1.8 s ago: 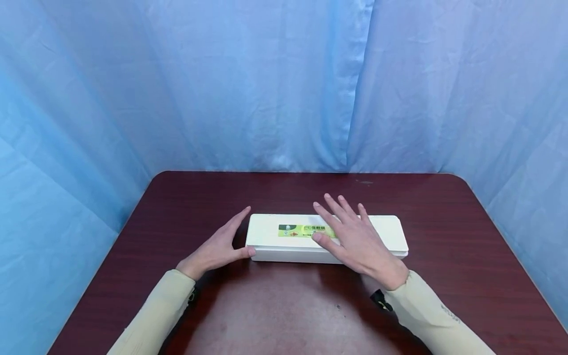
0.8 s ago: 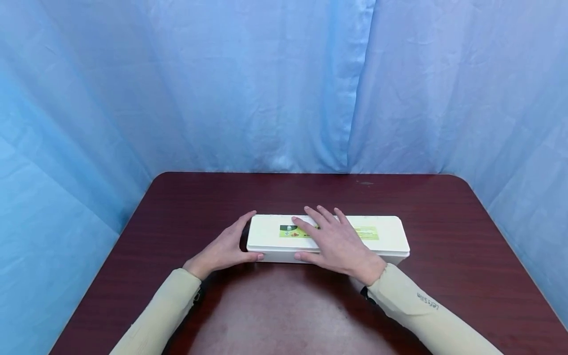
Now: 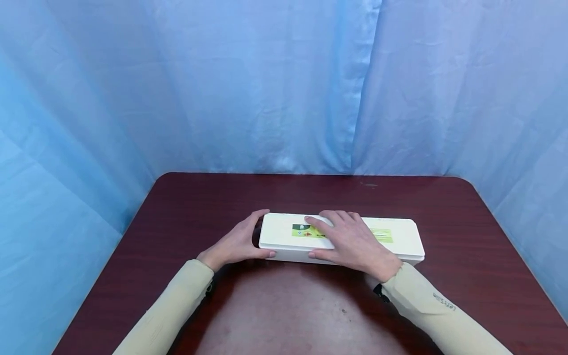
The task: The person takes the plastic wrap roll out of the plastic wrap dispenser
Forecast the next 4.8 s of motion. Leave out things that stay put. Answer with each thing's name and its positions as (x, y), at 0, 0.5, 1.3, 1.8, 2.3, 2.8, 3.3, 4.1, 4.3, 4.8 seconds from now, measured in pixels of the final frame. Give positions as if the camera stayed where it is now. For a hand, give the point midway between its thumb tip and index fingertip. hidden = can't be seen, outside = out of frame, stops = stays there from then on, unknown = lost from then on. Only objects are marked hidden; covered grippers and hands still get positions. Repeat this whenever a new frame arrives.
white dispenser lid with green label: (342, 234) (343, 233) (343, 233) (347, 232) (346, 233) (346, 232) (349, 229) stops
left hand: (276, 230) (276, 230) (279, 232) (282, 231) (283, 233) (283, 233) (283, 226) stops
right hand: (312, 236) (312, 236) (308, 233) (311, 232) (307, 232) (308, 231) (310, 227) stops

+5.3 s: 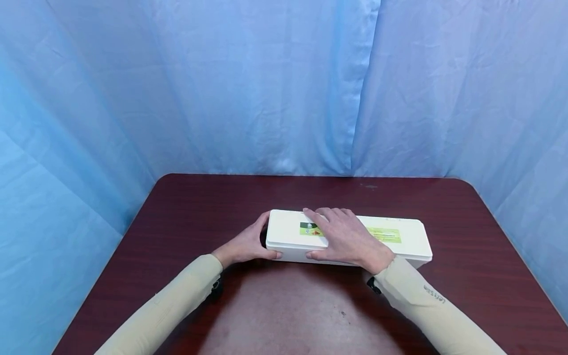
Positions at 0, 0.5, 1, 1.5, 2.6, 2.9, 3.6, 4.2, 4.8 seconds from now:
right hand: (310, 232) (318, 233) (334, 234) (336, 234) (337, 234) (347, 236) (351, 234) (351, 230) (352, 234)

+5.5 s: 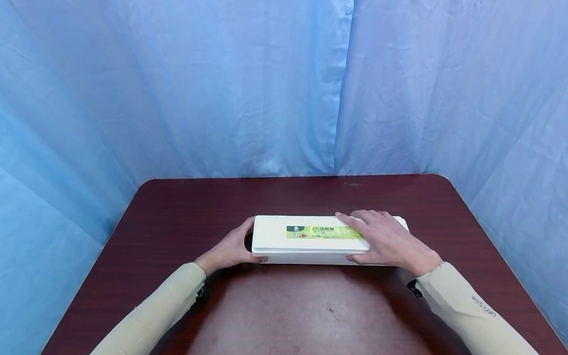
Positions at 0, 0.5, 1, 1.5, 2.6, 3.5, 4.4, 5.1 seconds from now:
white dispenser lid with green label: (332, 233) (333, 231) (334, 235) (332, 232) (326, 232) (319, 232) (318, 228) (317, 237)
white dispenser box base: (329, 258) (329, 258) (329, 260) (328, 259) (323, 258) (316, 258) (317, 256) (316, 262)

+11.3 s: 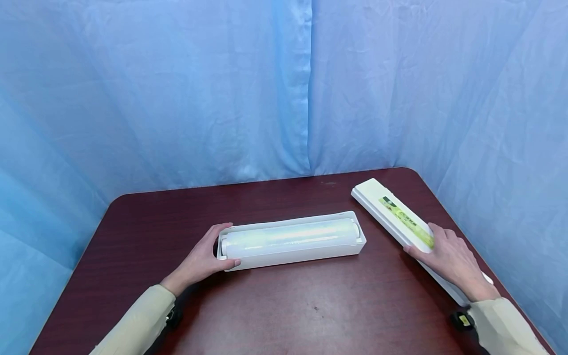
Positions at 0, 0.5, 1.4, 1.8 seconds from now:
right hand: (419, 234) (418, 238) (417, 238) (405, 225)

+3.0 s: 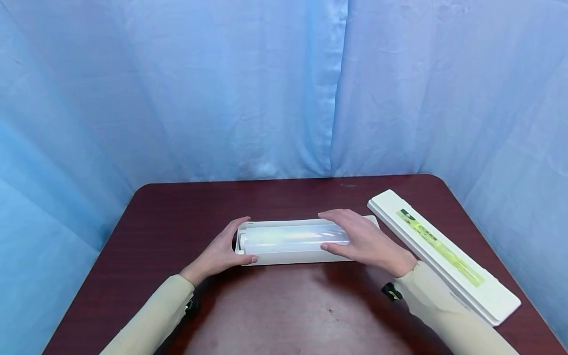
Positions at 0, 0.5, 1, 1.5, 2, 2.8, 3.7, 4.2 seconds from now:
plastic wrap roll: (308, 238) (308, 238) (308, 238) (308, 238) (310, 238) (310, 237) (314, 227) (322, 218)
right hand: (325, 231) (312, 232) (309, 233) (308, 236) (306, 238) (305, 238) (308, 226) (320, 216)

